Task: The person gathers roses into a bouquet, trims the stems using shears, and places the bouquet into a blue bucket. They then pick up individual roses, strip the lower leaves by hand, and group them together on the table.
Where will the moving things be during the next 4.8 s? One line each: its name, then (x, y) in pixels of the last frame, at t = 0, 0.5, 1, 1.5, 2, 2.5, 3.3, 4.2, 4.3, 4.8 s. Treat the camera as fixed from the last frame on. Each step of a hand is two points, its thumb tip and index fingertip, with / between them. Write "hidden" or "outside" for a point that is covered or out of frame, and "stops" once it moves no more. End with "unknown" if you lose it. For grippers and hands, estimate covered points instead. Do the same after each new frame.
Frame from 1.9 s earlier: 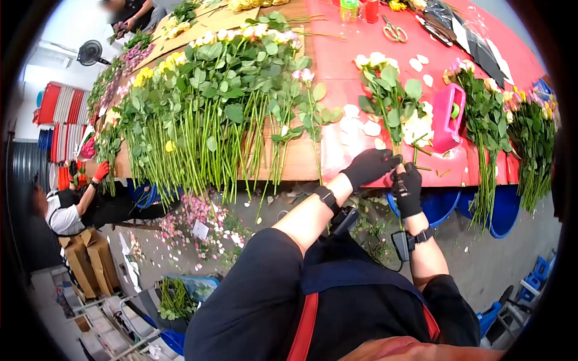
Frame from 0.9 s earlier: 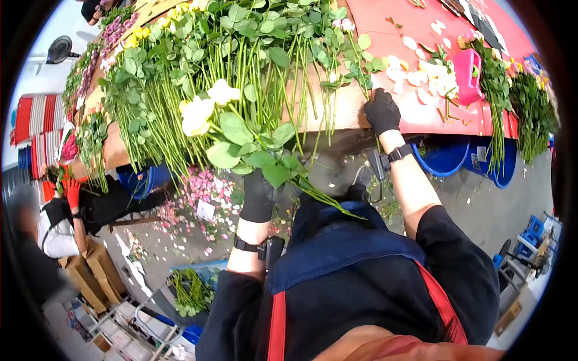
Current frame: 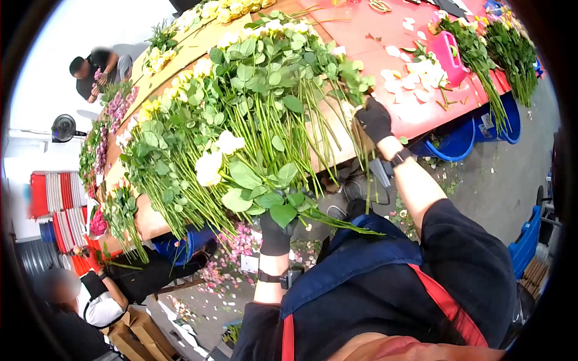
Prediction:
bouquet of mixed roses: (260, 185) (277, 160) (290, 137) (297, 129) (297, 137) (287, 153) (274, 176) (183, 229) (179, 231) (166, 234)
pair of pink roses: (350, 86) (342, 63) (349, 67) (378, 54) (293, 122) hidden hidden hidden hidden hidden
cream rose: hidden hidden hidden hidden hidden hidden hidden (233, 93) (207, 95) (160, 226)
left hand: (269, 193)/(280, 183) (299, 173)/(304, 164) (307, 144)/(316, 143) (310, 136)/(324, 129) (312, 140)/(321, 137) (307, 165)/(312, 149) (287, 183)/(300, 172) (195, 230)/(200, 228) (190, 230)/(195, 227) (171, 248)/(178, 240)
right hand: (358, 109)/(366, 108) (352, 85)/(358, 85) (363, 87)/(366, 89) (397, 80)/(396, 88) (370, 157)/(368, 157) (351, 165)/(348, 161) (340, 200)/(345, 192) (248, 125)/(253, 118) (239, 135)/(241, 125) (205, 258)/(207, 253)

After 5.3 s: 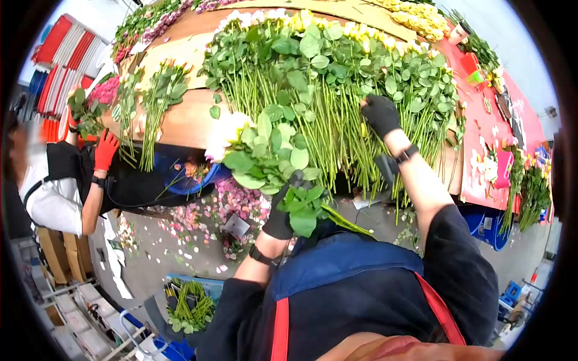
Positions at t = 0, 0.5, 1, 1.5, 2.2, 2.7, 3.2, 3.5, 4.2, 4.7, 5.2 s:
bouquet of mixed roses: (275, 167) (281, 171) (284, 158) (233, 141) (201, 151) (179, 161) (165, 163) (163, 159) (244, 145) (417, 202) (458, 249)
yellow rose: hidden (367, 86) (353, 85) (347, 73) (201, 143) hidden hidden hidden hidden hidden hidden
pale pink rose: hidden hidden hidden hidden hidden hidden (242, 70) (221, 70) (253, 145) hidden hidden
left hand: (295, 177)/(298, 183) (290, 180)/(302, 176) (294, 169)/(300, 166) (245, 149)/(252, 150) (204, 164)/(218, 159) (191, 165)/(204, 157) (177, 170)/(185, 162) (173, 169)/(181, 160) (250, 169)/(264, 166) (420, 245)/(425, 237) (446, 271)/(452, 267)
right hand: (359, 106)/(365, 107) (368, 100)/(372, 102) (361, 103)/(366, 103) (359, 128)/(361, 123) (241, 190)/(244, 185) (228, 153)/(238, 155) (243, 83)/(254, 81) (236, 98)/(239, 98) (294, 223)/(292, 213) (410, 272)/(425, 255) (452, 261)/(450, 252)

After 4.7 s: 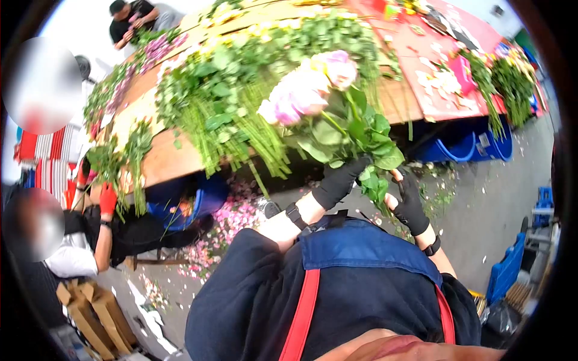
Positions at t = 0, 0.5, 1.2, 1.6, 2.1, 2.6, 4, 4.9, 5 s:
bouquet of mixed roses: (341, 125) (444, 163) (471, 111) (455, 81) (450, 92) (456, 87) (455, 82) (480, 104) (480, 102)
left hand: (366, 159)/(371, 152) (439, 188)/(445, 182) (478, 123)/(478, 119) (466, 99)/(457, 91) (473, 103)/(472, 102) (475, 101)/(473, 100) (473, 90)/(471, 87) (485, 101)/(477, 105) (489, 99)/(483, 102)
right hand: (384, 197)/(389, 173) (448, 179)/(439, 171) (456, 144)/(456, 135) (470, 115)/(469, 111) (483, 112)/(481, 112) (472, 82)/(471, 84) (475, 99)/(473, 102) (482, 95)/(480, 94) (482, 97)/(482, 98)

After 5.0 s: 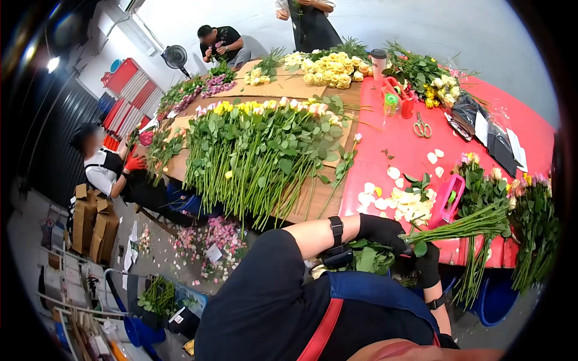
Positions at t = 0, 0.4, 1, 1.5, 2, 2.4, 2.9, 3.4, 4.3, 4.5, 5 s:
bouquet of mixed roses: (393, 248) (390, 236) (372, 217) (470, 198) (513, 212) (493, 204) (484, 201) (492, 198) (431, 264) (425, 267) (409, 282)
left hand: (402, 252)/(397, 251) (408, 244)/(404, 228) (372, 177)/(370, 143) (380, 182)/(386, 171) (409, 245)/(410, 241) (402, 258)/(400, 255) (479, 222)/(475, 220) (487, 217)/(487, 214) (394, 292)/(405, 285) (394, 300)/(406, 293) (429, 305)/(434, 295)
right hand: (414, 243)/(414, 245) (418, 241)/(413, 245) (429, 261)/(435, 254) (468, 266)/(472, 264) (494, 259)/(496, 262) (483, 250)/(493, 248) (485, 243)/(485, 246) (490, 239)/(488, 241) (436, 321)/(444, 312) (431, 324)/(439, 313) (432, 323)/(447, 306)

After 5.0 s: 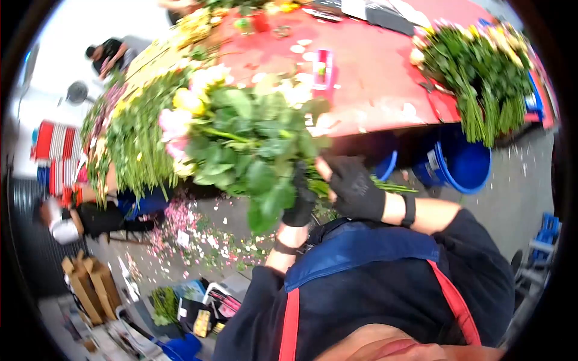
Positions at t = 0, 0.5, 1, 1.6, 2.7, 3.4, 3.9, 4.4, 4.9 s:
bouquet of mixed roses: (253, 149) (258, 181) (270, 187) (281, 169) (278, 168) (277, 187) (284, 196) (286, 200) (285, 205)
red-handled shears: (435, 96) (435, 96) (431, 98) (378, 172) (374, 165) (374, 180) (374, 177) (374, 181) (369, 178)
left hand: (307, 168)/(314, 158) (275, 173)/(273, 167) (293, 179)/(285, 177) (299, 150)/(288, 153) (300, 157)/(290, 152) (301, 175)/(296, 172) (292, 177)/(296, 171) (297, 181)/(296, 178) (288, 187)/(293, 180)
right hand: (333, 191)/(322, 159) (431, 106)/(436, 87) (436, 108)/(439, 102) (380, 182)/(382, 187) (372, 172)/(372, 175) (369, 184)/(365, 181) (365, 187)/(360, 175) (369, 192)/(369, 187) (365, 189)/(366, 183)

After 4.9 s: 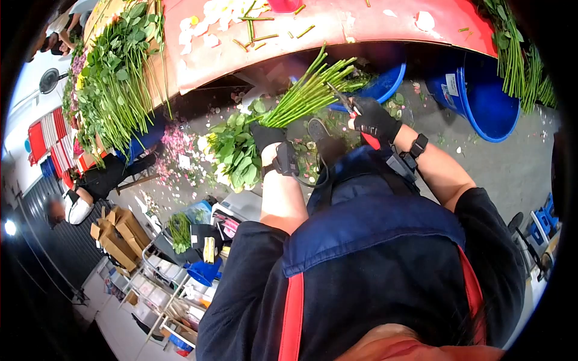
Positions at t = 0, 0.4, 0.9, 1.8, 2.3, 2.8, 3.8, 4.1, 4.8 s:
red-handled shears: (354, 116) (355, 119) (349, 117) (347, 122) (353, 125) (351, 125) (362, 134) (354, 125) (350, 122)
left hand: (255, 115)/(262, 105) (253, 119)/(258, 109) (257, 125)/(262, 116) (255, 115)/(261, 106) (260, 127)/(265, 118) stops
right hand: (351, 124)/(355, 114) (347, 127)/(337, 96) (346, 126)/(349, 119) (342, 130)/(339, 104) (349, 130)/(351, 124) (342, 129)/(340, 117) (355, 142)/(350, 126) (348, 133)/(341, 113) (347, 133)/(344, 123)

